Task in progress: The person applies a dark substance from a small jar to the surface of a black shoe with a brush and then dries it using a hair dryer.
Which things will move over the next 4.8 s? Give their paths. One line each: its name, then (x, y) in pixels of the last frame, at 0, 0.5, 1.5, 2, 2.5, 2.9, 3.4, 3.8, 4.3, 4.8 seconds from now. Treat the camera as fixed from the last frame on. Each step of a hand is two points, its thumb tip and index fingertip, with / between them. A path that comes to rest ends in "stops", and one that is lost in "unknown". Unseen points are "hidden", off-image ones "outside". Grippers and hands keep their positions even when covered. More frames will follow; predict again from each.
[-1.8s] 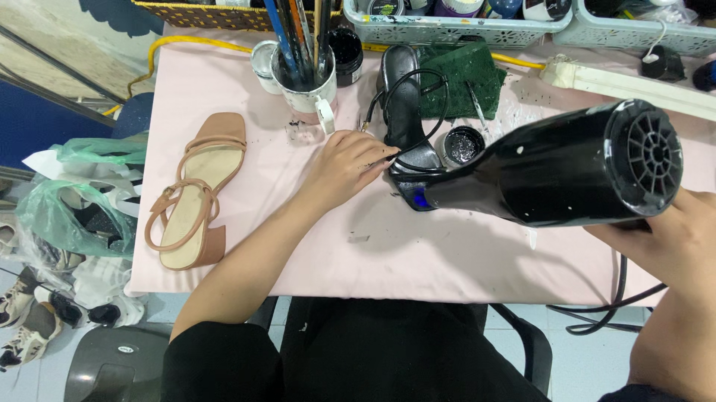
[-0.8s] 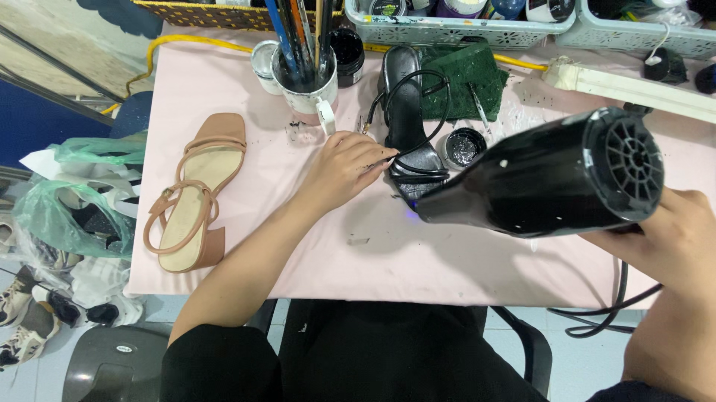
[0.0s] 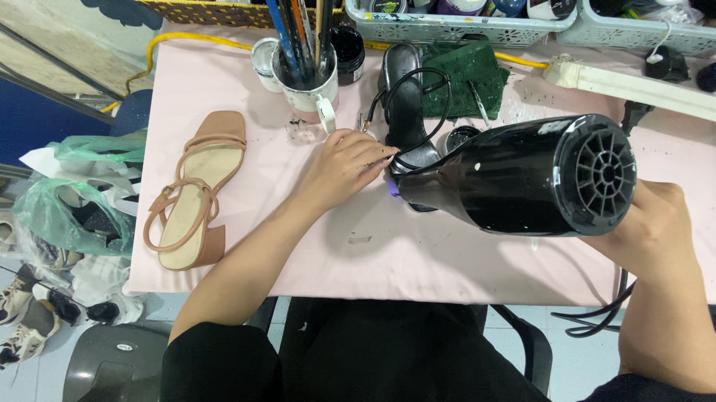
black hair dryer: (526, 179) (584, 181) (571, 170) (561, 174) (572, 185) (567, 171) (579, 168) (549, 173) (552, 173) (582, 180)
left hand: (383, 166)/(393, 149) (383, 166)/(393, 149) (382, 167)/(393, 150) (383, 168)/(393, 152) (383, 167)/(392, 151) (383, 167)/(392, 151) (384, 167)/(394, 150) (383, 167)/(394, 150) (383, 166)/(395, 149) (356, 138)/(358, 128)
right hand: (577, 212)/(591, 209) (601, 235)/(615, 217) (585, 221)/(609, 201) (582, 223)/(604, 205) (597, 237)/(611, 216) (587, 224)/(609, 202) (593, 226)/(610, 203) (587, 218)/(609, 205) (586, 222)/(609, 204) (593, 228)/(611, 203)

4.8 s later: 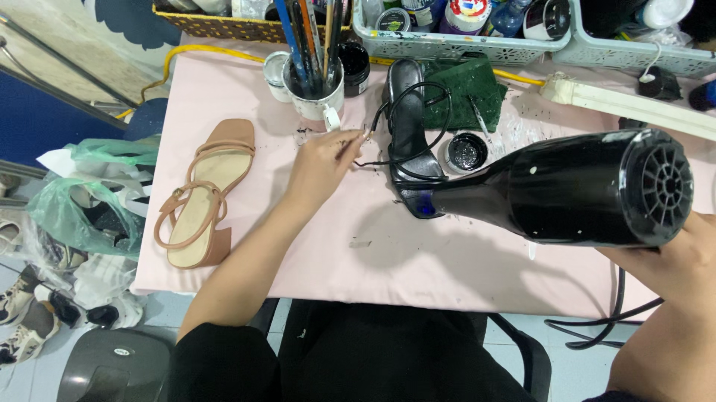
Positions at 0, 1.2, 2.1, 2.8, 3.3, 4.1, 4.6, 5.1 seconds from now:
black hair dryer: (576, 190) (580, 191) (612, 198) (598, 202) (585, 184) (586, 177) (596, 179) (522, 193)
left hand: (362, 144)/(365, 135) (375, 142)/(371, 111) (418, 184)/(414, 168) (388, 179)/(389, 169) (381, 191)/(390, 172) (362, 157)/(383, 162) (364, 185)/(368, 184) (363, 168)/(362, 163)
right hand: (587, 236)/(604, 212) (585, 233)/(609, 215) (599, 241)/(617, 214) (581, 238)/(611, 209) (567, 212)/(605, 177) (546, 194)/(608, 149) (573, 216)/(606, 181) (562, 226)/(576, 215)

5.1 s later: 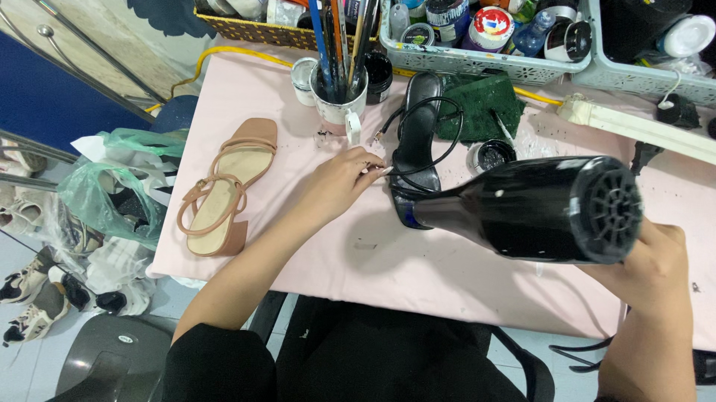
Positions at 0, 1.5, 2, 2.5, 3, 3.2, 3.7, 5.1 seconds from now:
black hair dryer: (537, 209) (644, 178) stops
black strappy heeled sandal: (415, 151) (424, 141) (450, 117) (441, 133) (438, 138) (447, 138) (475, 152) (376, 164)
thin clear-handled paintbrush: (506, 134) (506, 134) (506, 134) (506, 134) (506, 134) (506, 134) (506, 134) (553, 185)
left hand: (380, 174)/(379, 169) (409, 181)/(412, 157) (435, 127)/(434, 113) (435, 161)/(434, 143) (395, 152)/(390, 128) (374, 150)/(378, 138) (428, 118)/(476, 130) (305, 149)/(355, 135)
right hand: (576, 245)/(591, 234) (554, 210)/(578, 194) (444, 208)/(508, 147) (462, 207)/(482, 169) (481, 202)/(479, 173) (505, 200)/(488, 179) (564, 217)/(525, 199) (543, 178)/(549, 172)

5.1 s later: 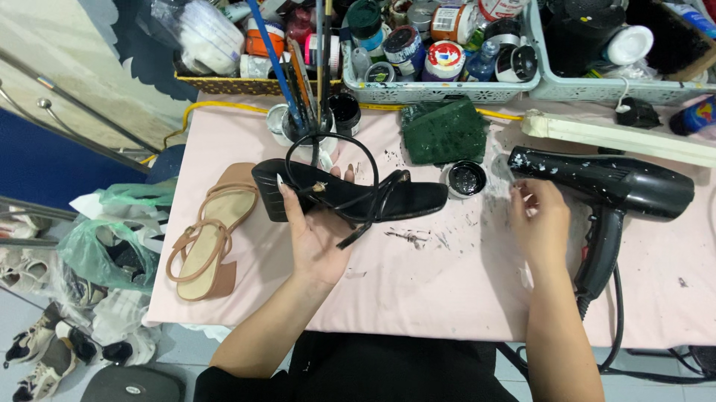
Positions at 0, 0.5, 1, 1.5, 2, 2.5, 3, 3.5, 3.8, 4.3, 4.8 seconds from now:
black strappy heeled sandal: (349, 195) (343, 190) (353, 177) (349, 182) (347, 180) (345, 178) (343, 180) (345, 185) (347, 187) (349, 187) (415, 182)
thin clear-handled paintbrush: (524, 199) (569, 175) (525, 205) (558, 223) (504, 229) (513, 233) (511, 230) (498, 248) (502, 245) (545, 249) (595, 227)
left hand: (280, 189)/(327, 170) (291, 182)/(317, 162) (321, 184)/(338, 149) (315, 189)/(333, 155) (314, 192)/(331, 156) (310, 192)/(328, 156) (312, 193)/(329, 156) (334, 209)/(345, 163) (337, 210)/(348, 164) (335, 211)/(344, 163) (398, 181)/(425, 163)
right hand: (514, 193)/(519, 186) (579, 193)/(580, 188) (529, 205)/(532, 204) (579, 222)/(571, 230) (522, 220)/(530, 225) (525, 221)/(529, 229) (523, 223)/(530, 229) (492, 234)/(506, 240) (488, 227)/(503, 235) (527, 225)/(537, 234) (626, 231)/(615, 240)

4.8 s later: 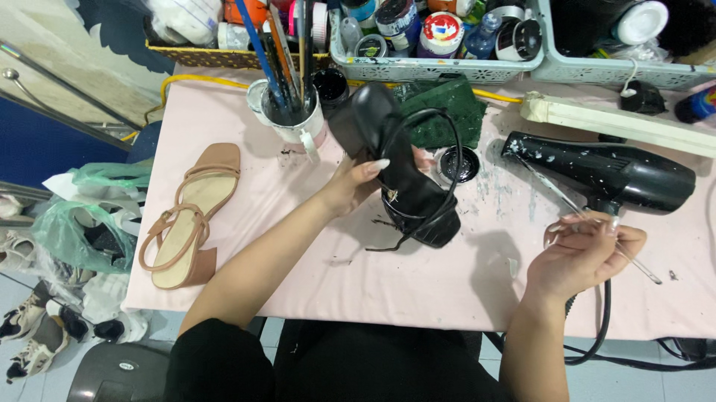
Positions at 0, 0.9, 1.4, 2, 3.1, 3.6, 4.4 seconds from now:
black strappy heeled sandal: (401, 170) (395, 169) (398, 164) (393, 151) stops
thin clear-handled paintbrush: (586, 218) (568, 215) (529, 219) (462, 242) (448, 227) (458, 219) (509, 185)
left hand: (382, 169)/(412, 150) (393, 157)/(390, 132) (393, 150)/(391, 135) (380, 137)/(376, 110) stops
right hand: (617, 223)/(605, 232) (594, 216)/(585, 228) (534, 218)/(534, 228) (446, 234)/(452, 235) (435, 220)/(446, 223) (441, 213)/(451, 216) (498, 186)/(506, 181)

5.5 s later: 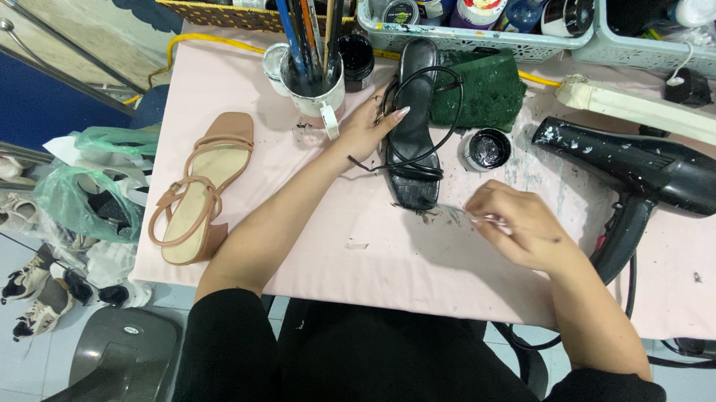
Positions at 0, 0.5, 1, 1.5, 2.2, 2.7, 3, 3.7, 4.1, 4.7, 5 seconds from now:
thin clear-handled paintbrush: (492, 221) (478, 218) (504, 215) (498, 223) (493, 213) (503, 216) (486, 219) (477, 226) (557, 171) (562, 166) (605, 209)
left hand: (402, 114)/(397, 83) (403, 114)/(398, 84) (401, 113)/(399, 82) (402, 113)/(398, 82) (403, 113)/(400, 80) (403, 114)/(400, 84) (403, 113)/(398, 80) (405, 111)/(400, 78) (403, 112)/(398, 79) (415, 107)/(403, 64) (423, 110)/(412, 64)
right hand: (476, 219)/(476, 212) (470, 218)/(472, 212) (482, 211)/(485, 207) (484, 222)/(487, 220) (488, 217)/(488, 212) (492, 215)/(493, 209) (478, 219)/(485, 212) (474, 223)/(483, 221) (575, 160)/(586, 173) (540, 151)/(549, 157) (571, 169)/(571, 181)

